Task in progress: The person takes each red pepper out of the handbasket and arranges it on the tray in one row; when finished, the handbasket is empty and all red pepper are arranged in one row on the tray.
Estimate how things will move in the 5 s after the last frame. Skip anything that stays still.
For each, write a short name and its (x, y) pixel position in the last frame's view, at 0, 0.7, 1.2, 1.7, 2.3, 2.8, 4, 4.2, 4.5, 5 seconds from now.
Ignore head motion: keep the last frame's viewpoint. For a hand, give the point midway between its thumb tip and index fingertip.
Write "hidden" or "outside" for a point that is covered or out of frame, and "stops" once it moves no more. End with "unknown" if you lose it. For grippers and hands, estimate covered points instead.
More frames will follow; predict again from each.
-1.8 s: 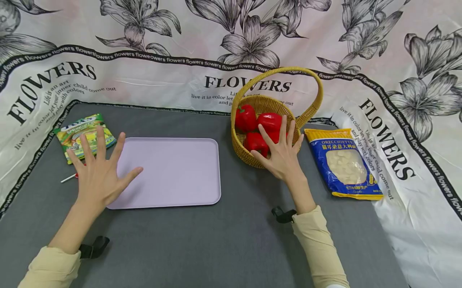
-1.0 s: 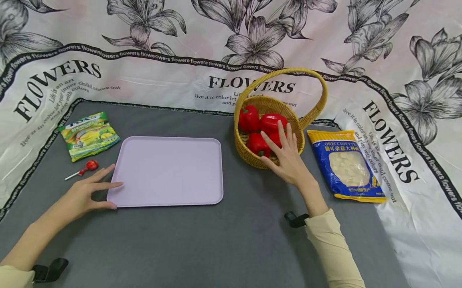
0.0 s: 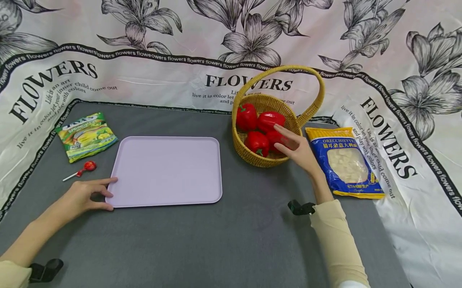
right hand: (280, 136) (285, 127) (272, 116) (266, 112) (256, 112) (249, 111) (254, 114) (255, 114) (258, 113) (262, 112)

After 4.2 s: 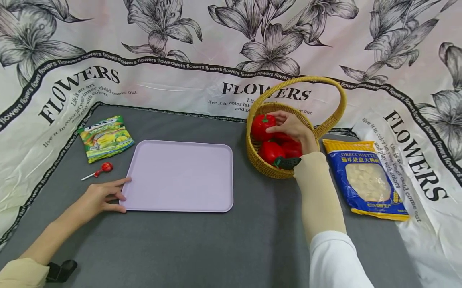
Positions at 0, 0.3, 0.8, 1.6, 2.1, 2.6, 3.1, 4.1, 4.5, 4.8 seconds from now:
red bell pepper: (263, 127) (267, 127) (271, 126) (275, 127) (274, 131) (270, 138) (269, 141) (252, 141) (239, 143) (223, 143)
right hand: (270, 123) (274, 121) (278, 121) (281, 123) (281, 126) (277, 133) (276, 134) (257, 137) (244, 139) (229, 139)

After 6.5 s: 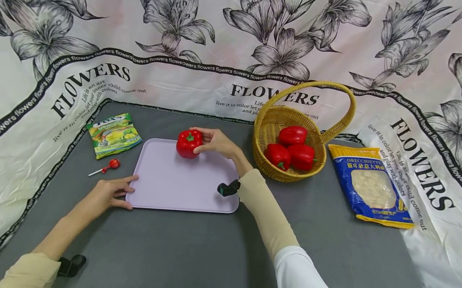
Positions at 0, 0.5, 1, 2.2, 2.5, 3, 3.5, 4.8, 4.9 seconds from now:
red bell pepper: (189, 144) (179, 142) (165, 138) (152, 139) stops
right hand: (197, 139) (186, 137) (172, 133) (163, 133) (162, 133) (159, 134) (158, 133) (193, 137) (200, 139)

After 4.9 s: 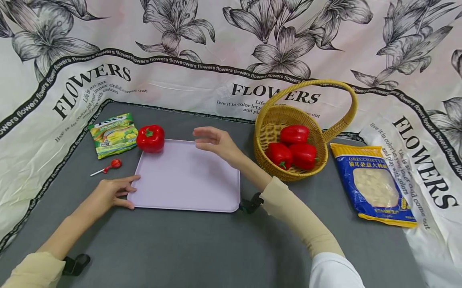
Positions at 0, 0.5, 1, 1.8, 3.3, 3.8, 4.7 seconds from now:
red bell pepper: (279, 155) (279, 155) (279, 155) (279, 155) (274, 150) (273, 147) (273, 144)
right hand: (200, 139) (239, 148) (281, 153) (286, 159) (281, 152) (280, 146) (275, 141)

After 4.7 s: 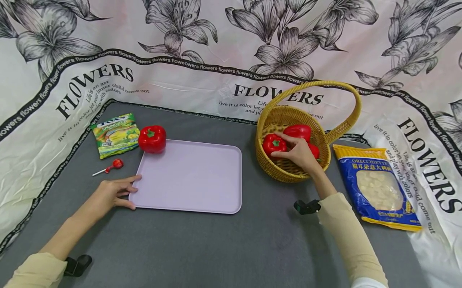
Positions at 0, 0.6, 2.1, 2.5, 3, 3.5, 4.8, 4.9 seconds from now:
red bell pepper: (275, 146) (279, 147) (279, 140) (265, 143) (252, 141) (236, 142) (208, 147) (208, 148)
right hand: (277, 142) (282, 141) (282, 134) (268, 135) (255, 135) (238, 136) (211, 143) (210, 143)

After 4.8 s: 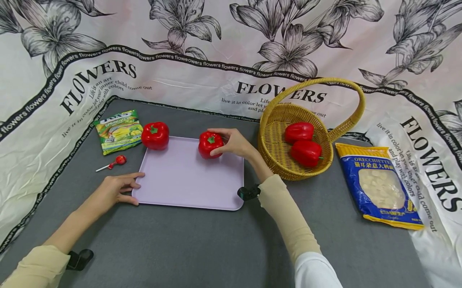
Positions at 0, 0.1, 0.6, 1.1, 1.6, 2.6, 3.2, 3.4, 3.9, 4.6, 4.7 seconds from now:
red bell pepper: (211, 145) (211, 145) (209, 145) (202, 144) (193, 139) (180, 137) stops
right hand: (213, 141) (213, 141) (215, 142) (209, 140) (200, 135) (187, 133) (186, 133) (185, 133) (187, 131) (211, 130) (216, 131)

